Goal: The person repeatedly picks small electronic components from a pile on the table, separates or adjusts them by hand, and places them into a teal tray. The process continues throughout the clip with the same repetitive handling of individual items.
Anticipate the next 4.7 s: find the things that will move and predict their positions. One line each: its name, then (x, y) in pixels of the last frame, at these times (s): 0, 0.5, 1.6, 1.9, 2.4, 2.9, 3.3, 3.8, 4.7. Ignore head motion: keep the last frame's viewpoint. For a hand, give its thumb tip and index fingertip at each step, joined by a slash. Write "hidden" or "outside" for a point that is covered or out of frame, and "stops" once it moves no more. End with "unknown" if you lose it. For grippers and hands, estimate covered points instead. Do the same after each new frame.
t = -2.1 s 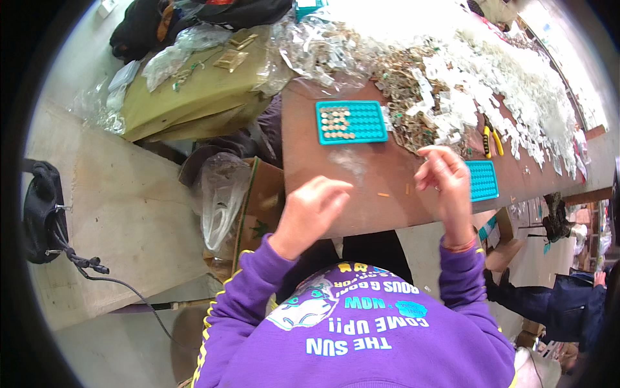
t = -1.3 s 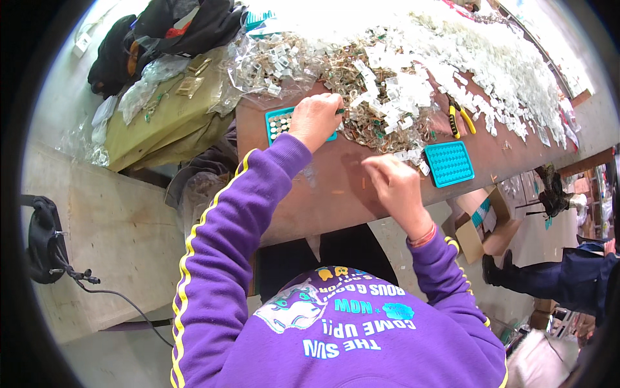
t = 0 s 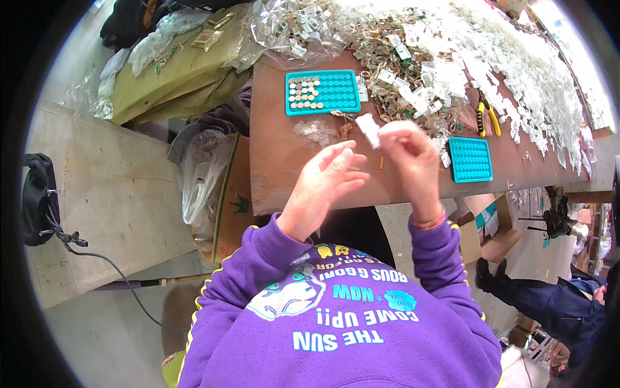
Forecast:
white hinged plastic battery case: (368, 129) (320, 157) (316, 152) (312, 156) (304, 159) (315, 161) (313, 161) (311, 150) (306, 164)
LED wire with green circuit board: (346, 125) (346, 125) (350, 134) (345, 146) (346, 155) (348, 152) (348, 152) (355, 157) (345, 164)
LED wire with green circuit board: (344, 119) (344, 119) (338, 132) (331, 139) (331, 143) (328, 144) (329, 144) (347, 138) (323, 153)
left hand: (346, 153)/(355, 145) (316, 163)/(322, 150) (336, 147)/(339, 131) (336, 150)/(340, 138) (334, 157)/(338, 145) (343, 159)/(348, 154) (344, 157)/(345, 154) (340, 145)/(331, 125) (339, 162)/(335, 154)
right hand: (384, 141)/(381, 135) (346, 169)/(333, 157) (361, 137)/(360, 133) (349, 147)/(347, 144) (358, 155)/(360, 152) (352, 157)/(358, 154) (357, 159)/(360, 155) (366, 153)/(370, 153) (350, 176)/(355, 165)

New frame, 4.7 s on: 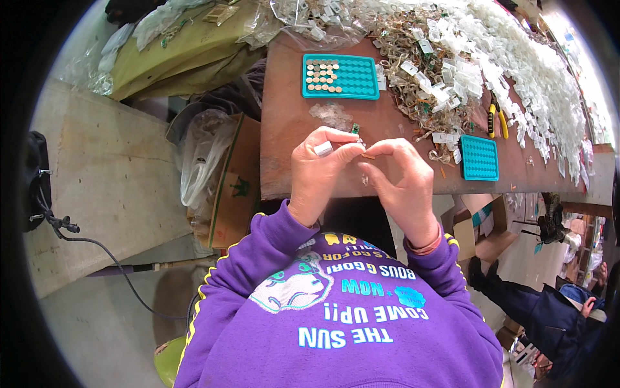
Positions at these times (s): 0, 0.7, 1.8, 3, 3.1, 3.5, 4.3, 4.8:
white hinged plastic battery case: (323, 148) (323, 144) (351, 159) (344, 150) (342, 148) (339, 151) (335, 148) (333, 145)
LED wire with green circuit board: (363, 151) (364, 162) (361, 207) (349, 199) (351, 195) (357, 191) (348, 185) (339, 189)
left hand: (358, 148)/(354, 140) (346, 138)/(345, 129) (349, 186)/(340, 168) (338, 153)/(337, 155) (343, 156)/(335, 155) (343, 154)/(331, 156) (337, 156)/(327, 152) (336, 158)/(324, 151)
right hand: (368, 164)/(375, 153) (365, 157)/(366, 150) (356, 181)/(357, 173) (350, 205)/(351, 191) (377, 186)/(367, 172) (352, 174)/(349, 179) (350, 174)/(350, 178) (347, 176)/(350, 173)

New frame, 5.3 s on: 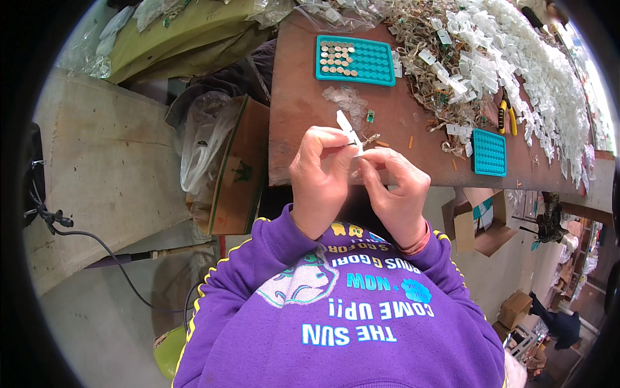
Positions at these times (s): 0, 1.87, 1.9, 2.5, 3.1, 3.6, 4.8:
white hinged plastic battery case: (350, 133) (325, 69) (325, 69) (336, 71) (348, 76) (351, 76) (345, 76)
LED wire with green circuit board: (356, 173) (334, 107) (334, 107) (340, 109) (343, 114) (345, 115) (339, 116)
silver button batteries: hidden (356, 42) (358, 41) (347, 72) (343, 83) stops
left hand: (355, 148)/(341, 141) (313, 75)/(322, 68) (313, 75)/(322, 68) (323, 78)/(331, 74) (335, 83)/(342, 81) (336, 83)/(344, 81) (333, 82)/(338, 81)
right hand: (364, 165)/(367, 158) (359, 42)/(359, 37) (360, 41)/(360, 36) (361, 75)/(358, 69) (355, 91)/(352, 84) (355, 87)/(351, 77) (351, 85)/(352, 80)

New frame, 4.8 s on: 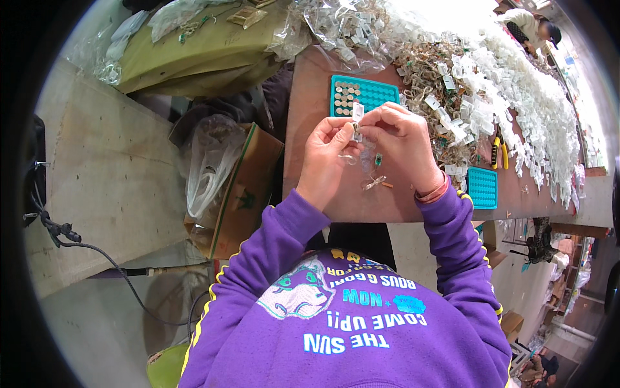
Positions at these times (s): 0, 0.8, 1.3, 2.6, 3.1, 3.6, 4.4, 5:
white hinged plastic battery case: (357, 119) (368, 130) (359, 134) (343, 118) (336, 114) (340, 117) (374, 145) (375, 151)
LED wire with green circuit board: (350, 157) (355, 162) hidden (347, 133) (341, 132) (344, 138) (365, 160) hidden
silver button batteries: (356, 127) (364, 137) hidden hidden hidden hidden hidden hidden
left hand: (346, 125)/(350, 123) (352, 128)/(362, 122) (345, 123)/(363, 118) (332, 117)/(336, 103) (330, 116)/(331, 103) (330, 117)/(333, 107) (367, 137)/(377, 133) (369, 140)/(380, 140)
right hand: (364, 129)/(365, 124) (364, 121)/(368, 118) (361, 141)/(359, 123) (410, 164)/(410, 153) (356, 168)/(358, 165) (366, 157)/(363, 156) (388, 146)/(391, 141) (389, 152)/(392, 148)

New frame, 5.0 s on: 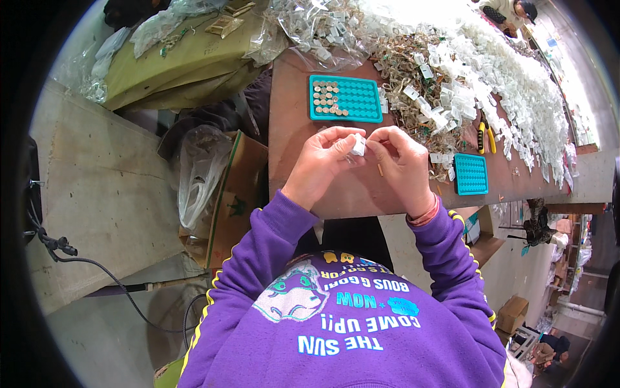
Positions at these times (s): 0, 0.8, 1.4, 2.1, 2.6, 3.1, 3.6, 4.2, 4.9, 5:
white hinged plastic battery case: (357, 145) (370, 158) hidden hidden hidden hidden hidden hidden hidden hidden
LED wire with green circuit board: hidden hidden (401, 153) (394, 158) (396, 158) (396, 160) (390, 164) (390, 164) (402, 157) (398, 150)
white hinged plastic battery case: hidden hidden hidden hidden hidden hidden hidden (431, 116) (347, 139) (343, 161)
flat gold packet: (225, 25) (225, 25) (225, 25) (224, 19) (212, 10) (223, 27) (227, 19) stops
left hand: (350, 135)/(362, 134) (367, 155)/(373, 148) (353, 137)/(357, 117) (237, 27)/(228, 13) (192, 15)/outside (208, 26)/(219, 23) (204, 36)/(199, 26) (423, 115)/(432, 109) (369, 144)/(368, 140) (368, 159)/(366, 147)
right hand: (371, 145)/(374, 141) (382, 149)/(384, 145) (411, 171)/(413, 160) (402, 172)/(403, 167) (405, 174)/(404, 167) (405, 172)/(404, 167) (405, 172)/(406, 164) (407, 171)/(408, 166) (417, 160)/(418, 155) (415, 154)/(417, 150)

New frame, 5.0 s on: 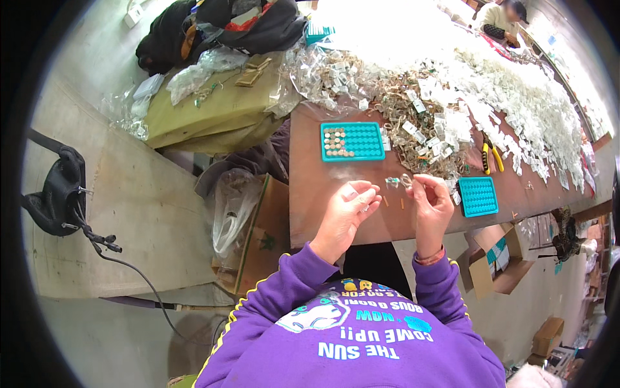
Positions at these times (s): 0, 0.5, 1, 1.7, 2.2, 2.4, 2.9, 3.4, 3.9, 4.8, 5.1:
LED wire with green circuit board: (400, 181) (381, 185) (377, 198) (378, 204) (376, 196) (385, 198) (382, 205) (378, 221) (381, 234) hidden hidden
white hinged plastic battery case: (350, 195) (339, 194) (348, 195) (340, 194) (352, 202) (352, 204) (345, 161) (362, 195) (366, 200) (361, 184) (360, 185)
left hand: (371, 191)/(370, 181) (365, 187)/(364, 180) (370, 192)/(371, 185) (367, 197)/(371, 187) (373, 200)/(370, 195) (357, 202)/(362, 189) (350, 173)/(350, 156) (360, 206)/(357, 200) (366, 215)/(358, 206) (362, 197)/(355, 191) (362, 200)/(355, 195)
right hand: (414, 183)/(415, 179) (387, 187)/(394, 175) (379, 200)/(376, 200) (381, 210)/(377, 211) (383, 204)/(386, 199) (387, 201)/(389, 198) (387, 198)/(385, 196) (379, 204)/(372, 204) (379, 213)/(375, 215) (366, 206)/(364, 207) (370, 208)/(368, 206)

